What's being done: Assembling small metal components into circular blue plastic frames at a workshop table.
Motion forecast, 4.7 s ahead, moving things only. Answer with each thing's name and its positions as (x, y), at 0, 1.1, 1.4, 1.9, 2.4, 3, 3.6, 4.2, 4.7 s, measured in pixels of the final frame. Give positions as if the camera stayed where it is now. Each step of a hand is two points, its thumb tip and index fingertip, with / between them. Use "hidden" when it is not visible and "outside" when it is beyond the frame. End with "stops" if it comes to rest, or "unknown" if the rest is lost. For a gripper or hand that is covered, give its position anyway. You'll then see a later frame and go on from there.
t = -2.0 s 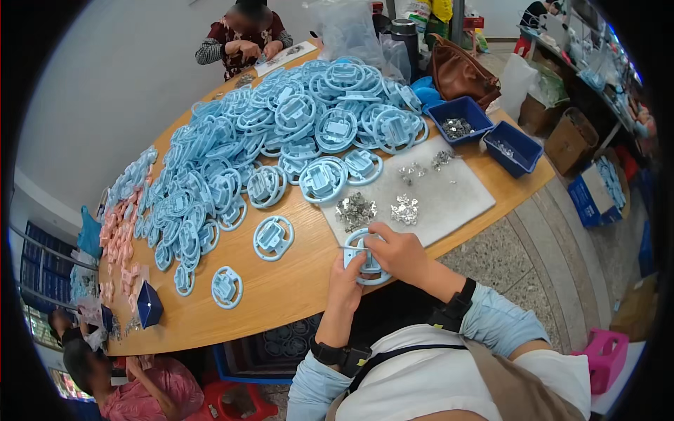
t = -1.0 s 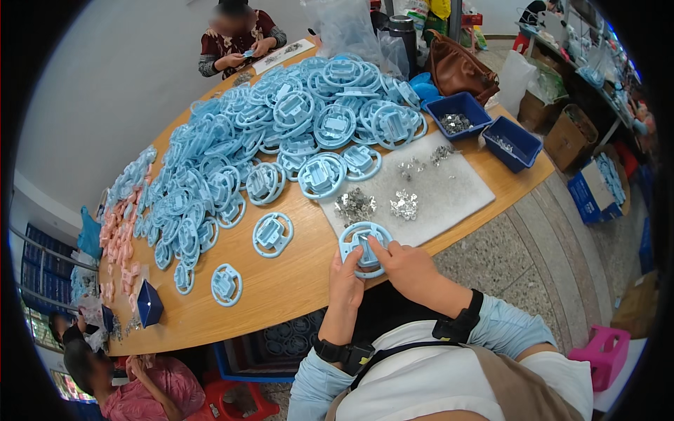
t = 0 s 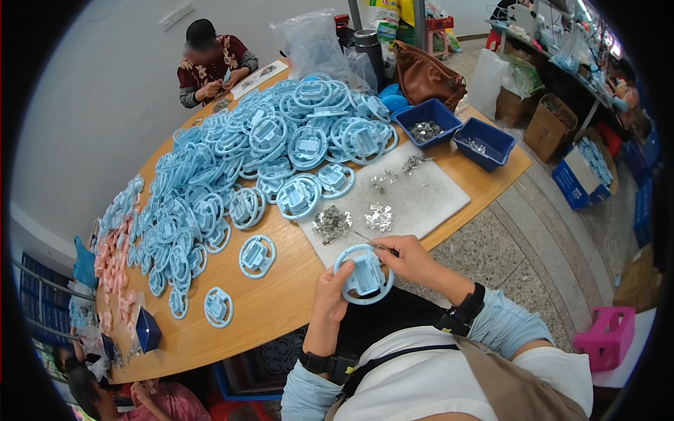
light blue circular plastic frame: (363, 275) (356, 267) (358, 266) (358, 267) (358, 268) (342, 289) (298, 365) hidden hidden
small screwdriver: (375, 243) (385, 194) (360, 250) (351, 246) (349, 249) (346, 253) (295, 324) (331, 301) (331, 305)
light blue circular plastic frame: (218, 307) (218, 307) (218, 307) (218, 307) (218, 307) (218, 307) (218, 307) (218, 307) (249, 295)
left hand: (350, 262)/(356, 259) (339, 256)/(347, 254) (343, 255)/(349, 253) (345, 255)/(353, 253) (348, 256)/(353, 256) (331, 281)/(339, 280) (285, 359)/(289, 355) (260, 366)/(265, 363) (265, 299)/(237, 283)
right hand: (378, 255)/(370, 246) (385, 203)/(385, 198) (367, 253)/(365, 248) (366, 257)/(360, 246) (369, 267)/(365, 253) (346, 280)/(339, 258) (311, 334)/(297, 319) (332, 302)/(330, 295) (339, 299)/(333, 295)

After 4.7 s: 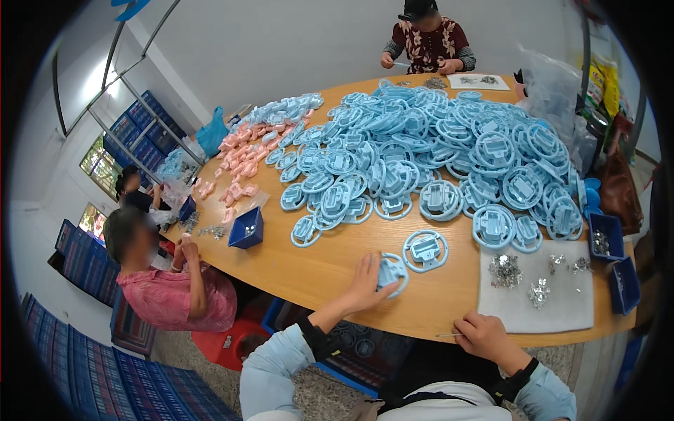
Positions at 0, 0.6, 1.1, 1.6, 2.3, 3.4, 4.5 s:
small screwdriver: (451, 335) (450, 350) (451, 349) (451, 344) (450, 339) (449, 335) (504, 315)
light blue circular plastic frame: hidden hidden hidden hidden hidden (323, 227) (469, 323)
stack of light blue plastic frames: (314, 161) (314, 161) (340, 165) (400, 231) (415, 232) stops
left hand: (393, 286)/(377, 254) (330, 174)/(305, 156) (332, 167)/(320, 163) (389, 253)/(394, 224) (358, 193)/(356, 181) (323, 236)/(321, 227) (462, 323)/(465, 307)
right hand: (460, 334)/(460, 328) (461, 346)/(458, 332) (460, 345)/(460, 336) (460, 343)/(461, 335) (459, 338)/(461, 330) (460, 335)/(461, 328) (490, 329)/(485, 326)

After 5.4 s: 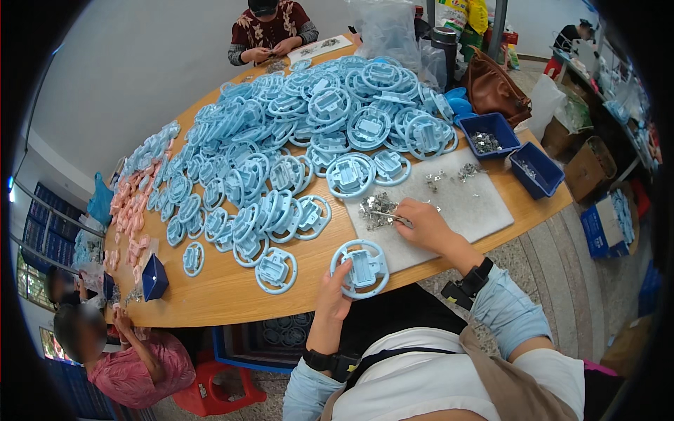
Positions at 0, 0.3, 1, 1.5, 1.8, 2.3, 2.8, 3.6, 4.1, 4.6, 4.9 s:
small screwdriver: (392, 217) (397, 235) (386, 248) (380, 238) (385, 239) (395, 242) (405, 245) (441, 198) (395, 233) (372, 233) (372, 242)
light blue circular plastic frame: (359, 268) (371, 261) (372, 265) (372, 265) (370, 262) (370, 262) (370, 261) (379, 253) stops
left hand: (349, 262)/(351, 253) (361, 252)/(364, 244) (365, 250)/(368, 246) (367, 254)/(367, 248) (367, 257)/(365, 248) (367, 255)/(367, 249) (362, 260)/(361, 248) (360, 243)/(371, 240) (373, 250)/(373, 241) (377, 257)/(372, 243) (379, 258)/(377, 246)
right hand: (398, 224)/(396, 217) (391, 237)/(393, 234) (383, 257)/(381, 250) (381, 253)/(379, 245) (386, 253)/(381, 234) (396, 274)/(381, 253) (401, 257)/(397, 239) (441, 207)/(440, 204) (393, 238)/(391, 233) (389, 245)/(385, 239) (389, 250)/(386, 241)

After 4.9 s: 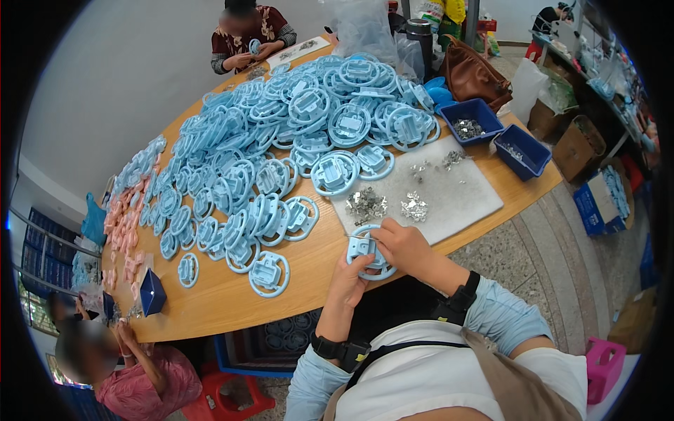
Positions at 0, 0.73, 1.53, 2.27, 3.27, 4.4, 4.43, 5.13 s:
small screwdriver: (362, 238) hidden hidden (402, 235) (429, 166) hidden hidden hidden
left hand: (370, 253)/(367, 241) (362, 244)/(362, 236) (363, 245)/(364, 238) (373, 248)/(377, 242) (369, 240)/(375, 239) (370, 239)/(377, 240) stops
right hand: (380, 244)/(375, 235) (400, 264)/(382, 244) (392, 264)/(385, 240) (408, 238)/(404, 230) (437, 173)/(438, 174) (393, 246)/(392, 240) (393, 245)/(393, 239) (396, 244)/(398, 225)

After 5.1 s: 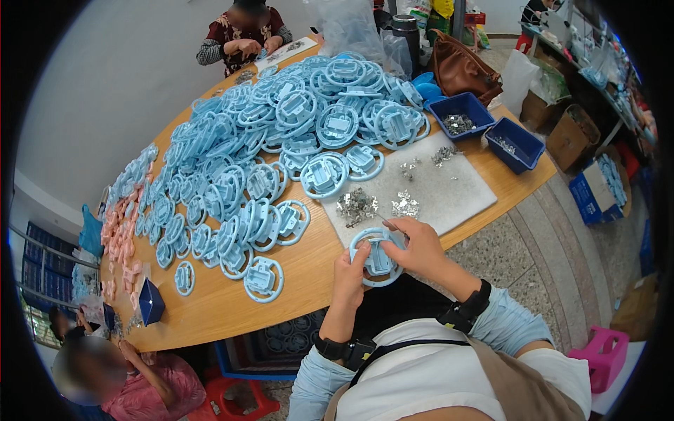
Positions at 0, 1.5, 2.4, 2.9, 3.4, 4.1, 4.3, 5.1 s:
small screwdriver: hidden (336, 233) (351, 232) (353, 244) (344, 251) (337, 266) (337, 268) (347, 251)
light blue circular plastic frame: (263, 279) (300, 322) (317, 288) (343, 277) (347, 278) stops
left hand: (366, 243)/(371, 241) (291, 323)/(295, 314) (308, 291)/(309, 282) (329, 267)/(334, 264) (334, 265)/(339, 260) (336, 262)/(341, 255) stops
right hand: (388, 245)/(389, 225) (353, 235)/(351, 232) (359, 237)/(363, 231) (348, 255)/(343, 246) (351, 263)/(343, 257) (354, 269)/(351, 262) (355, 269)/(354, 262) (355, 261)/(352, 259)

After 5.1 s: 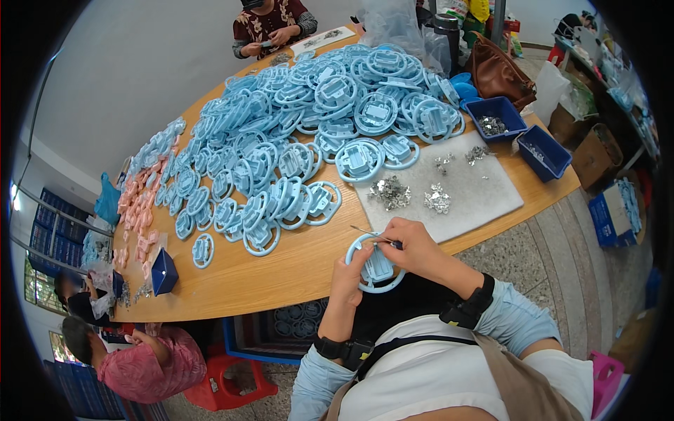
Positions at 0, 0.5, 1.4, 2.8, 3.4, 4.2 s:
small screwdriver: (377, 236) hidden hidden (421, 195) (424, 182) (389, 213)
light blue circular plastic frame: (376, 262) (368, 254) (368, 254) (376, 242) stops
left hand: (369, 245)/(373, 244) (363, 247)/(364, 239) (365, 248)/(366, 242) (365, 236)/(365, 228) (368, 239)/(367, 232) (368, 237)/(369, 233)
right hand: (384, 247)/(381, 244) (397, 263)/(381, 242) (389, 270)/(374, 246) (429, 202)/(427, 197) (434, 190)/(433, 188) (393, 220)/(388, 215)

